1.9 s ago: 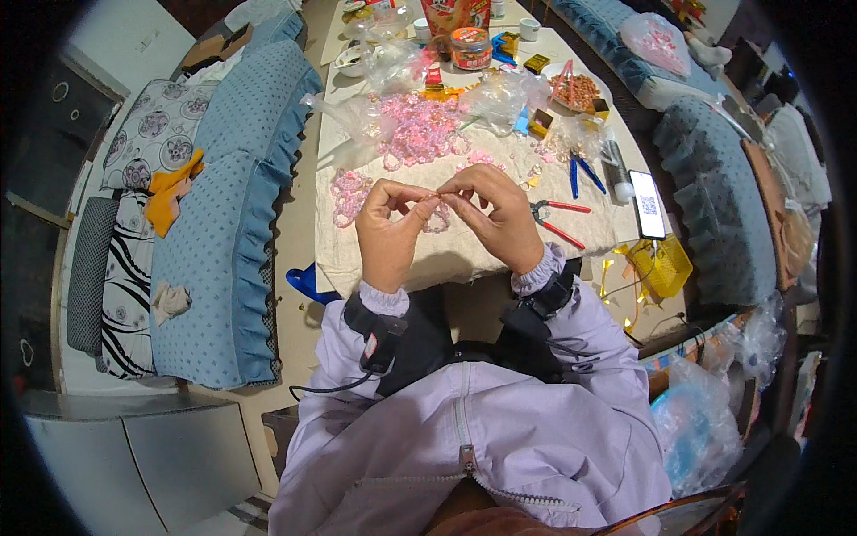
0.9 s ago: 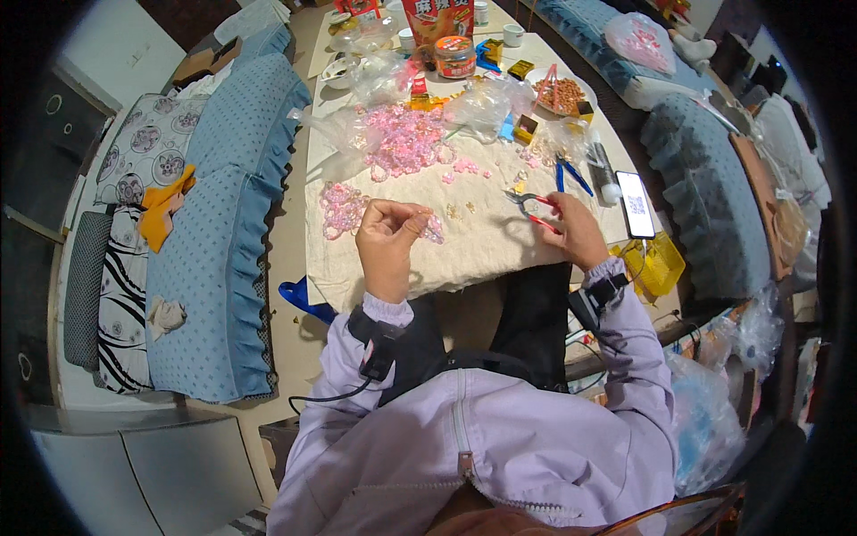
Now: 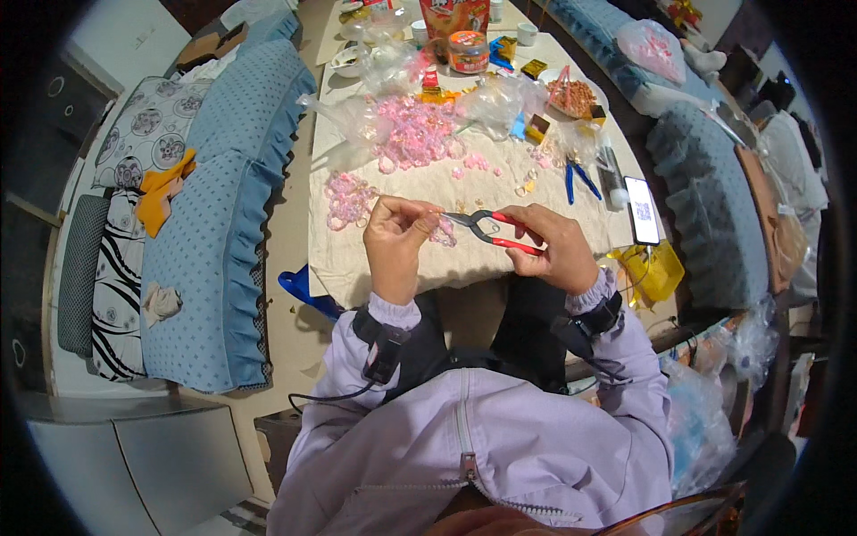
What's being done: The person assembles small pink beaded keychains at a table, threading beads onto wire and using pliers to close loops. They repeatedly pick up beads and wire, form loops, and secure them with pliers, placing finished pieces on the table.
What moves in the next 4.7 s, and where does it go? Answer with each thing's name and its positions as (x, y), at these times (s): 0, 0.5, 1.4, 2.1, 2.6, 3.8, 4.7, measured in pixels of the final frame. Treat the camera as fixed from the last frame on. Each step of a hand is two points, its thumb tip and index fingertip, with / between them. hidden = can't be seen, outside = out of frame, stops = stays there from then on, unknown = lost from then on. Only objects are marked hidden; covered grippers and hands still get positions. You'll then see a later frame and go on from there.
red-handled pliers: (490, 226) (492, 223) (485, 224) (485, 226) (485, 224) (523, 208) (532, 231)
pink beaded loop keychain: (443, 229) (447, 230) (447, 226) (448, 228) (446, 232) (451, 228) (455, 211)
left hand: (435, 212)/(417, 210) (440, 212)/(436, 205) (437, 215)/(431, 206) (436, 220)/(429, 210) (435, 220)/(425, 208) (445, 213)/(437, 206) (439, 194)/(436, 191)
right hand: (513, 250)/(505, 211) (521, 247)/(514, 206) (508, 257)/(500, 206) (513, 256)/(503, 210) (508, 258)/(501, 201) (532, 233)/(538, 200) (463, 195)/(456, 176)

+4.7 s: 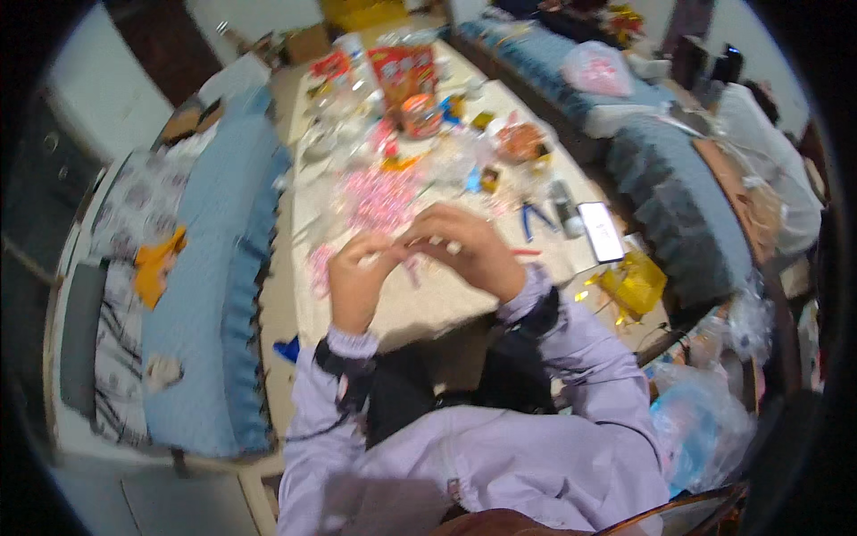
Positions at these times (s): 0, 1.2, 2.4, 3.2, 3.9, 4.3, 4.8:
pink beaded loop keychain: (412, 267) (412, 231) (416, 227) (394, 219) (384, 215) (387, 210) (401, 209)
left hand: (398, 254)/(396, 252) (422, 252)/(409, 225) (414, 237)/(408, 215) (377, 205)/(382, 188) (397, 227)/(386, 190) (392, 230)/(386, 197) (373, 227)/(378, 189)
right hand: (415, 252)/(405, 237) (416, 204)/(419, 193) (408, 202)/(415, 188) (394, 187)/(407, 181) (376, 179)/(390, 177) (379, 173)/(396, 169) (378, 172)/(391, 167)

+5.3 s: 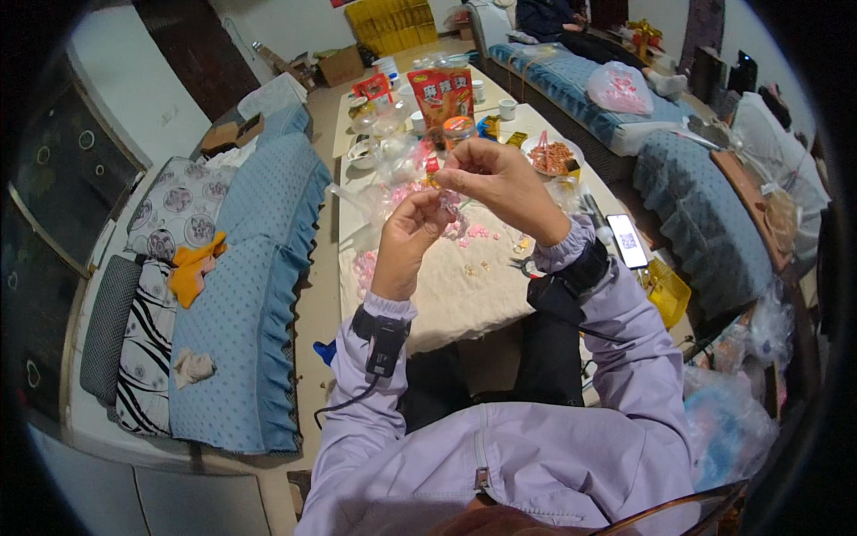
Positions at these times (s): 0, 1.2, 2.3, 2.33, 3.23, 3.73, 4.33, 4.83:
pink beaded loop keychain: (451, 214) (442, 219) (455, 226) (455, 226) (456, 211) (456, 208) (451, 207) (434, 222)
left hand: (441, 216)/(439, 194) (437, 205)/(444, 204) (448, 216)/(449, 212) (448, 216)/(450, 210) (454, 224)/(445, 199) (440, 223)/(432, 200) (404, 259)/(398, 244) (420, 201)/(421, 196)
right hand: (439, 177)/(450, 176) (440, 199)/(449, 186) (447, 198)/(456, 193) (446, 199)/(456, 192) (450, 180)/(465, 171) (448, 174)/(462, 167) (443, 175)/(459, 172) (428, 194)/(435, 192)

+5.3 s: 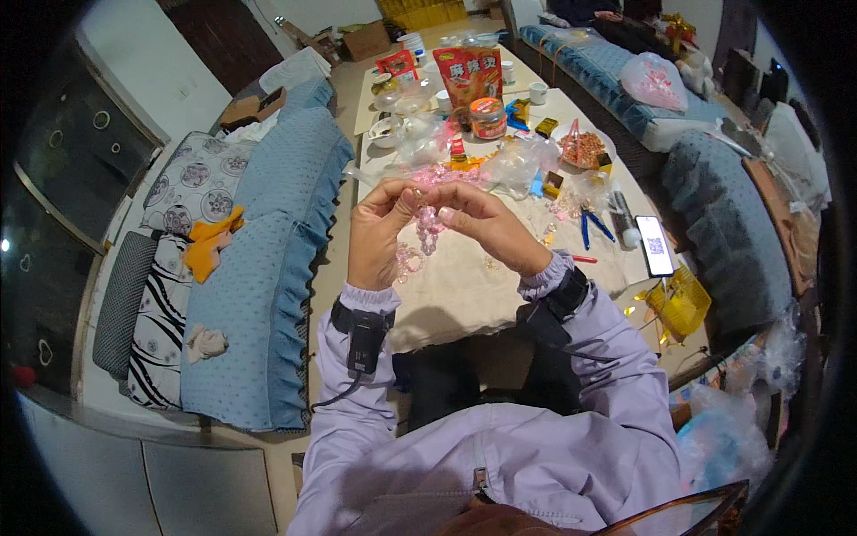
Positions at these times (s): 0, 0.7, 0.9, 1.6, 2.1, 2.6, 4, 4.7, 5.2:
pink beaded loop keychain: (427, 226) (444, 244) (440, 240) (462, 243) (478, 227) (477, 218) (462, 241) stops
left hand: (414, 194)/(421, 192) (424, 200)/(441, 180) (436, 198)/(455, 182) (448, 189)/(472, 182) (433, 194)/(487, 187) (484, 224)/(491, 210) (457, 216)/(465, 212) (479, 226)/(477, 216) (479, 230)/(477, 223)
right hand: (441, 214)/(426, 202) (440, 213)/(430, 193) (449, 214)/(443, 194) (468, 207)/(463, 197) (480, 192)/(480, 181) (477, 185)/(485, 172) (477, 216)/(471, 205) (480, 209)/(491, 206) (473, 209)/(498, 213)

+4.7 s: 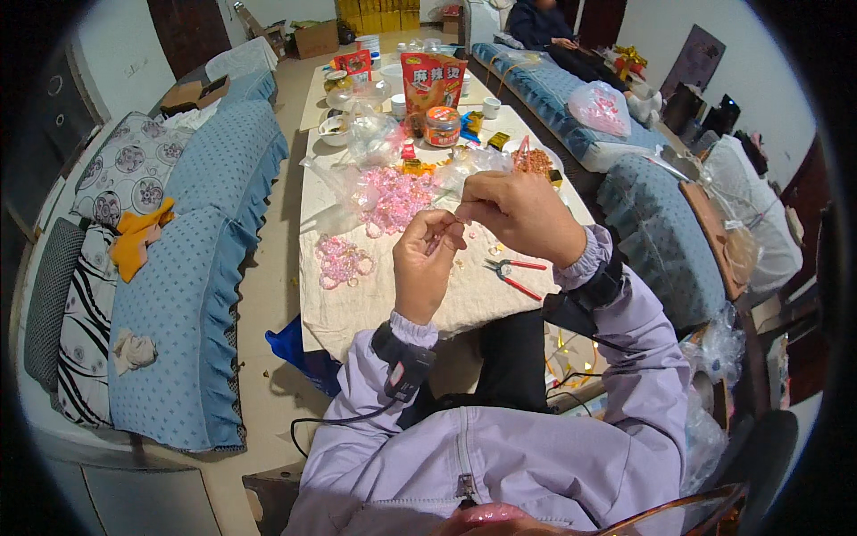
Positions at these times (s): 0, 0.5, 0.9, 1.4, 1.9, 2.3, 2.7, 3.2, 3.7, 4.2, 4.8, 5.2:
pink beaded loop keychain: (441, 241) (440, 244) (440, 238) (457, 239) (468, 229) (463, 239) (464, 231) (468, 228) (459, 231) (403, 152) hidden hidden
left hand: (458, 227)/(455, 217) (456, 232)/(455, 224) (447, 221)/(447, 214) (438, 215)/(455, 207) (453, 222)/(465, 202) (450, 212)/(461, 208) (432, 204)/(459, 211) (424, 206)/(450, 209) (391, 252)/(401, 253) (352, 284)/(351, 280) (357, 261)/(342, 256) (342, 251)/(340, 249)
right hand: (467, 210)/(476, 207) (461, 209)/(479, 215) (458, 209)/(461, 200) (465, 206)/(457, 199) (475, 202)/(469, 199) (478, 206)/(473, 202) (482, 204)/(476, 201) (480, 202)/(478, 196) (472, 201)/(468, 199) (420, 167)/(414, 162) (514, 274)/(510, 268) (510, 278)/(509, 270)

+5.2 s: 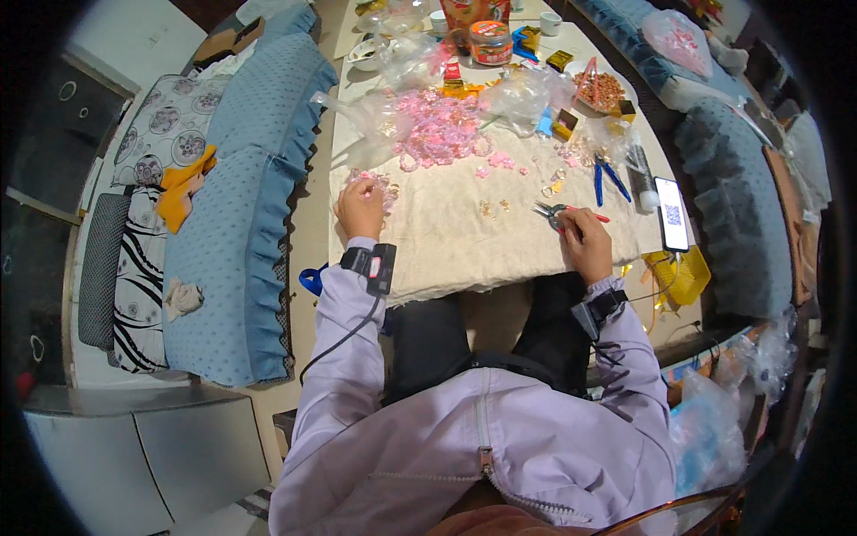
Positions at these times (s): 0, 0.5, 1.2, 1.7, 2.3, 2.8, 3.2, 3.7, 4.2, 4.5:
pink beaded loop keychain: (380, 192) (463, 253) (470, 259) (464, 254) (466, 241) (448, 229) (463, 220) (476, 214) (492, 236) (501, 247)
small gold metal connector: hidden (486, 207) (486, 207) hidden hidden (475, 211) (470, 200) (475, 189) (490, 206) (497, 214)
left hand: (377, 185)/(376, 183) (459, 242)/(464, 235) (472, 242)/(476, 241) (464, 238)/(457, 231) (471, 243)/(464, 237) (442, 208)/(444, 208) (449, 199)/(452, 198) (466, 197)/(464, 191) (483, 212)/(483, 202) (489, 221)/(491, 213)
right hand: (567, 226)/(565, 215) (488, 235)/(481, 241) (484, 246)/(473, 230) (482, 211)/(483, 203) (470, 215)/(476, 208) (476, 214)/(478, 212) (472, 202)/(471, 198) (478, 196)/(480, 182) (490, 212)/(506, 201) (505, 221)/(518, 217)

